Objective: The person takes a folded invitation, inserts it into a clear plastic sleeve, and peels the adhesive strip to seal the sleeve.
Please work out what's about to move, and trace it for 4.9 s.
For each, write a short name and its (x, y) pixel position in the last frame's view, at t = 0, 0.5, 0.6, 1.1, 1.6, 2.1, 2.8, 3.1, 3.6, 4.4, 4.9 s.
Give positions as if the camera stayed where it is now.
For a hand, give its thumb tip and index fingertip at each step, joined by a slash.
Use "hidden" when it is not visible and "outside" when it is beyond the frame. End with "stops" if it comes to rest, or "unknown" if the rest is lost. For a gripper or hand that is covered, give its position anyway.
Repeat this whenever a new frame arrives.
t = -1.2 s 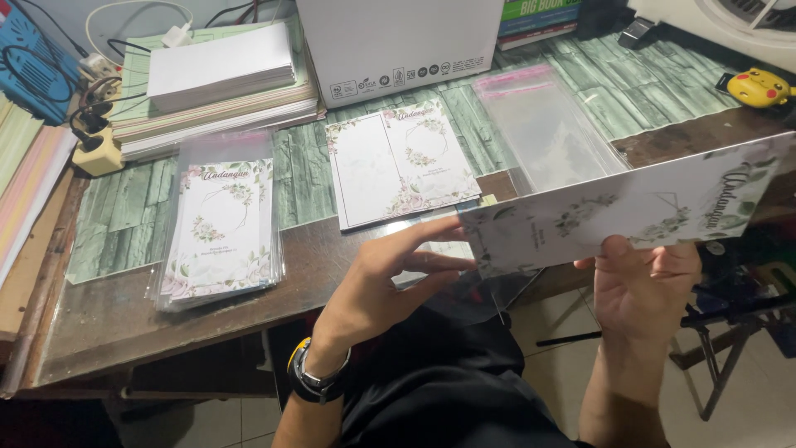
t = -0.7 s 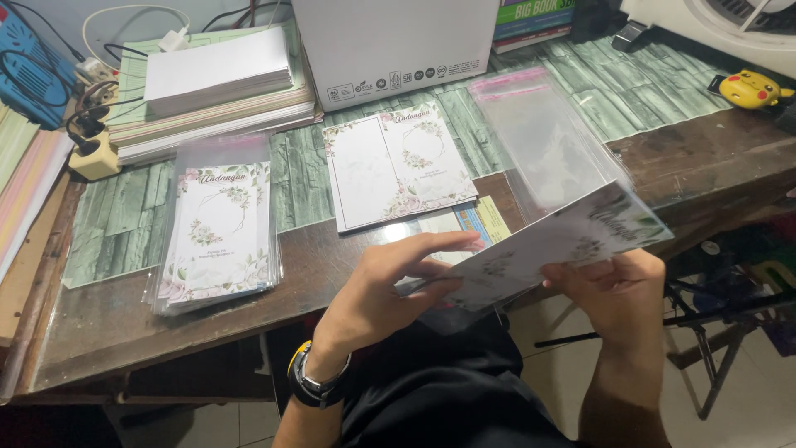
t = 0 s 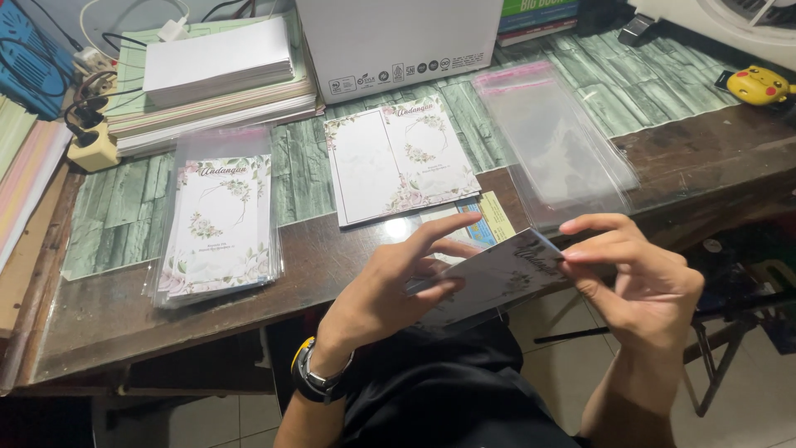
folded floral invitation card: (498, 276) (466, 299) (470, 296) (484, 281) (481, 274) (486, 279) (487, 277) (480, 278) (469, 279) (468, 285) (469, 287)
clear plastic sleeve: (479, 286) (466, 299) (470, 296) (484, 281) (484, 274) (488, 279) (489, 277) (482, 278) (471, 279) (470, 285) (471, 287)
left hand: (456, 287)/(475, 221) (464, 281)/(477, 220) (467, 291)/(473, 220) (459, 296)/(477, 245) (457, 291)/(464, 250) (453, 292)/(466, 259) (455, 292)/(465, 268) (455, 291)/(464, 268) (455, 288)/(459, 265) (457, 282)/(465, 243) (462, 283)/(468, 245)
right hand: (562, 268)/(572, 258) (526, 285)/(525, 273) (531, 278)/(531, 268) (551, 257)/(560, 248) (545, 255)/(560, 241) (554, 259)/(552, 250) (561, 250)/(559, 233) (539, 266)/(549, 261) (530, 244)/(528, 251) (516, 245)/(518, 250) (517, 249)/(520, 250)

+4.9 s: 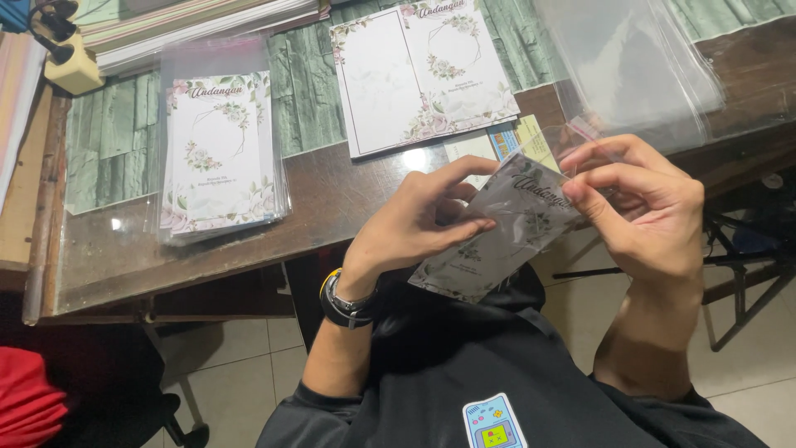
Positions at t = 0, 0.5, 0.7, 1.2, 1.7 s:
folded floral invitation card: (500, 229) (504, 234) (505, 224) (512, 162) (499, 159)
clear plastic sleeve: (502, 229) (507, 237) (509, 226) (512, 165) (498, 164)
thin translucent adhesive backing strip: (582, 131) (585, 116) (602, 93) outside outside
left hand: (493, 224)/(504, 178) (495, 226)/(505, 181) (490, 217)/(493, 179) (450, 172)/(446, 137) (441, 170)/(441, 155)
right hand: (564, 183)/(566, 185) (598, 171)/(592, 162) (711, 143)/(738, 99) (520, 191)/(527, 178) (543, 177)/(546, 168)

